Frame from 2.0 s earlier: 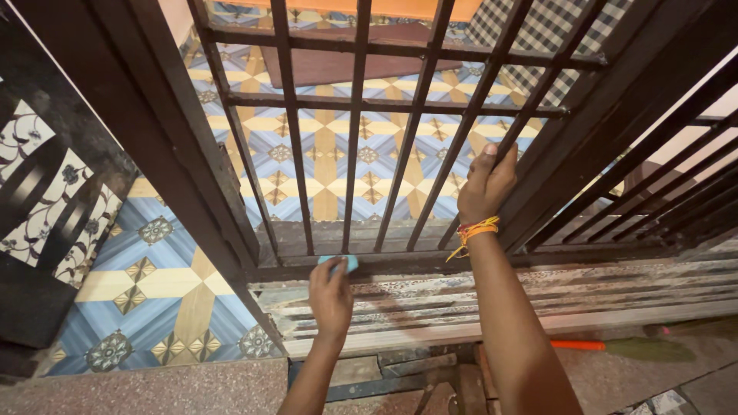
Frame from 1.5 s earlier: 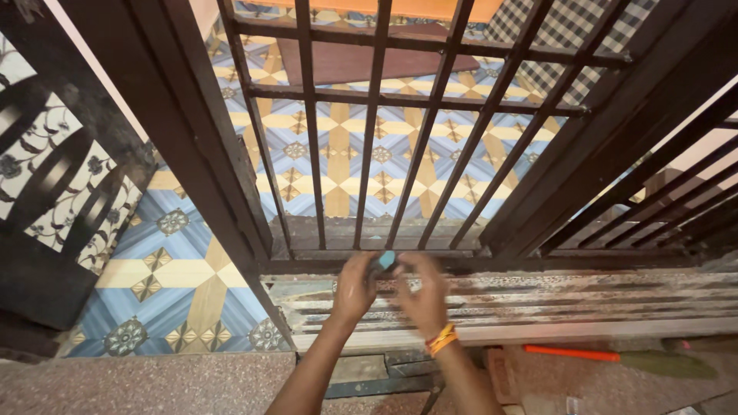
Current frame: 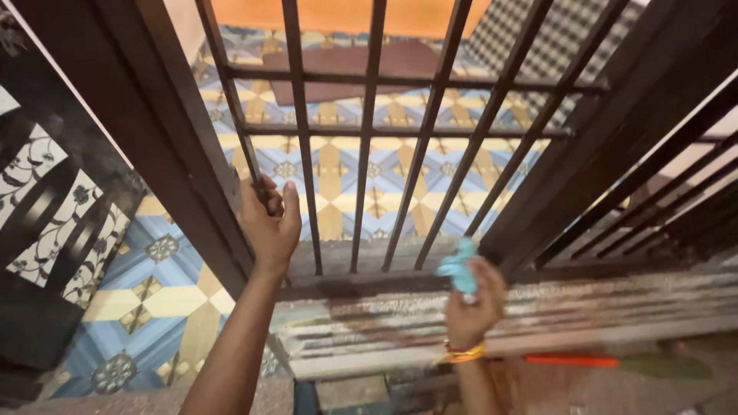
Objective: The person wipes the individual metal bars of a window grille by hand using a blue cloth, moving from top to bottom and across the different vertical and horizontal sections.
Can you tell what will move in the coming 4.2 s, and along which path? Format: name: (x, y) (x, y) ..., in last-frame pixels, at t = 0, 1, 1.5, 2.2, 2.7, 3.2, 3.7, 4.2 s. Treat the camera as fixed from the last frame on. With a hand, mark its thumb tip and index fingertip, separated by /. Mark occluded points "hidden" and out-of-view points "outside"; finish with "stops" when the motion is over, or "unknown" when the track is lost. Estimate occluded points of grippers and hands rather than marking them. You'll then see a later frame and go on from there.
blue cloth: (460, 267) (464, 234) (473, 218) (450, 255) (471, 217) (447, 179) (407, 261) (452, 154)
left hand: (290, 185)/(273, 186) (279, 185)/(267, 184) stops
right hand: (460, 275)/(470, 260) (460, 238)/(471, 226) (472, 223)/(482, 212) (453, 260)/(460, 248) (471, 219)/(479, 210) (442, 187)/(452, 170) (409, 268)/(411, 255) (446, 163)/(454, 145)

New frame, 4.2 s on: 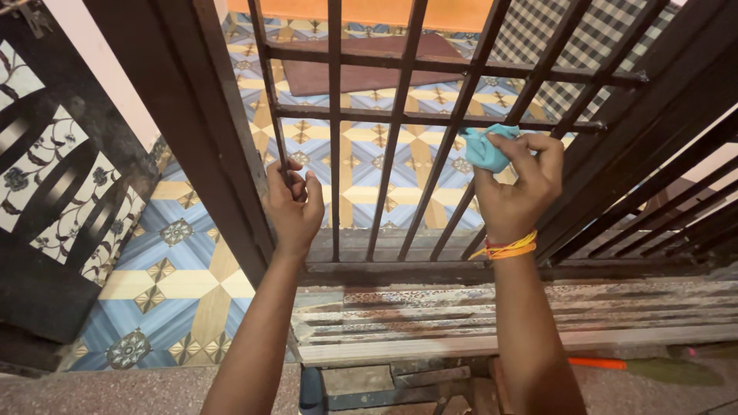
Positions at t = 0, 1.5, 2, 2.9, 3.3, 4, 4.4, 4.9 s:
blue cloth: (488, 148) (400, 234) (413, 207) (394, 258) (399, 170) (355, 259) (364, 180) (356, 230)
left hand: (310, 174)/(298, 167) (308, 175)/(297, 169) (308, 175)/(296, 168) (307, 175)/(297, 168) (307, 174)/(296, 168) (301, 177)/(293, 167) (283, 186)/(294, 167) (286, 184)/(292, 167)
right hand: (480, 157)/(492, 139) (401, 239)/(405, 225) (416, 211)/(420, 196) (398, 266)/(400, 252) (398, 175)/(406, 154) (357, 273)/(361, 244) (373, 190)/(382, 174) (370, 243)/(368, 229)

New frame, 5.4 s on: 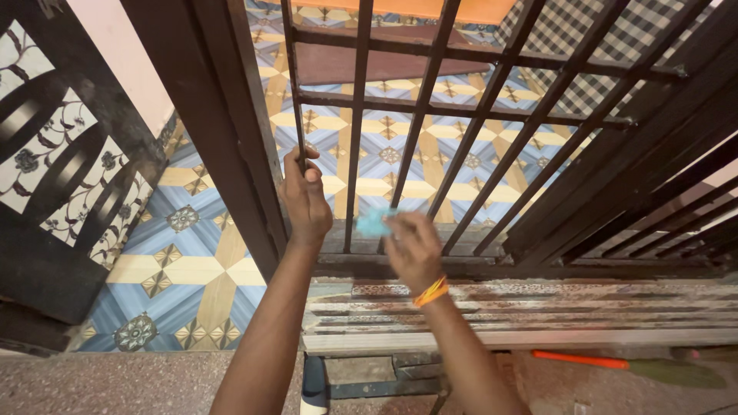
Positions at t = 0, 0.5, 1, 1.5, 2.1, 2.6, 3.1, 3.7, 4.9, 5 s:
blue cloth: (374, 222) (335, 142) (337, 252) (340, 119) (335, 245) (337, 178) (343, 210) (362, 245) (308, 193) (311, 216)
left hand: (310, 169)/(316, 153) (301, 182)/(312, 152) (308, 182)/(315, 152) (306, 200)/(315, 152) (314, 190)/(317, 154) (293, 182)/(314, 154) (298, 172)/(316, 152) (361, 258)/(331, 226) (314, 198)/(298, 174) (315, 223)/(301, 202)
right hand: (385, 229)/(383, 217) (345, 160)/(336, 143) (354, 266)/(340, 253) (355, 138)/(348, 115) (351, 255)/(346, 246) (357, 191)/(346, 172) (351, 223)/(343, 207) (376, 260)/(370, 235) (555, 162)/(532, 171) (554, 161)/(531, 171)

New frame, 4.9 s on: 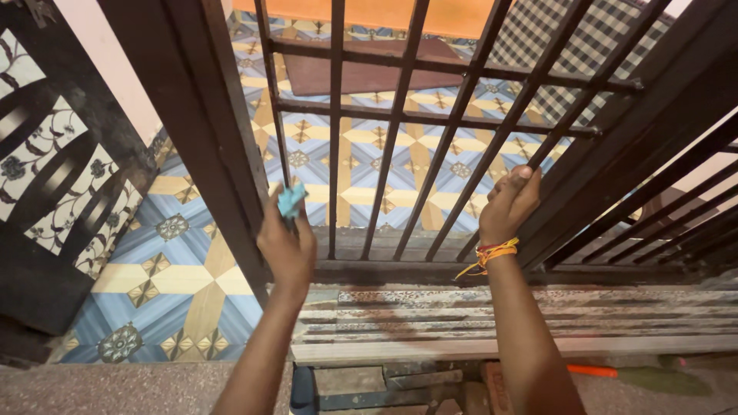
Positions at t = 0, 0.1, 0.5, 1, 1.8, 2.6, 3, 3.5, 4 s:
blue cloth: (291, 201) (295, 224) (294, 250) (272, 168) (303, 273) (306, 290) (268, 281) (358, 272) (447, 283)
left hand: (296, 206)/(280, 182) (298, 230)/(284, 210) (303, 251)/(290, 243) (290, 171)/(271, 146) (299, 288)/(292, 256) (307, 300)/(299, 288) (275, 290)/(260, 280) (343, 284)/(352, 266) (433, 290)/(442, 273)

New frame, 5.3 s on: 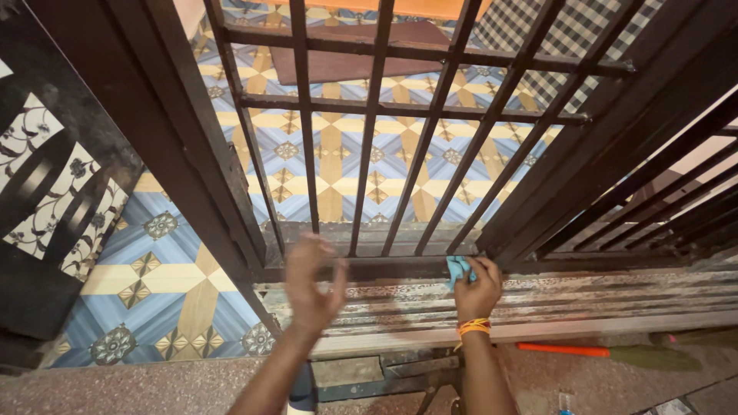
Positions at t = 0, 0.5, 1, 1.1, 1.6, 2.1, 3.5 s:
blue cloth: (459, 270) (437, 265) (462, 274) (475, 262) (482, 210) (514, 166) (459, 238)
left hand: (345, 258)/(331, 242) (283, 176)/(227, 139) (284, 142)/(268, 151) (286, 142)/(270, 150) (284, 142)/(267, 145) stops
right hand: (466, 270)/(466, 257) (435, 270)/(434, 253) (461, 273)/(464, 257) (478, 269)/(484, 256) (469, 220)/(473, 211) (494, 172)/(504, 163) (455, 240)/(461, 234)

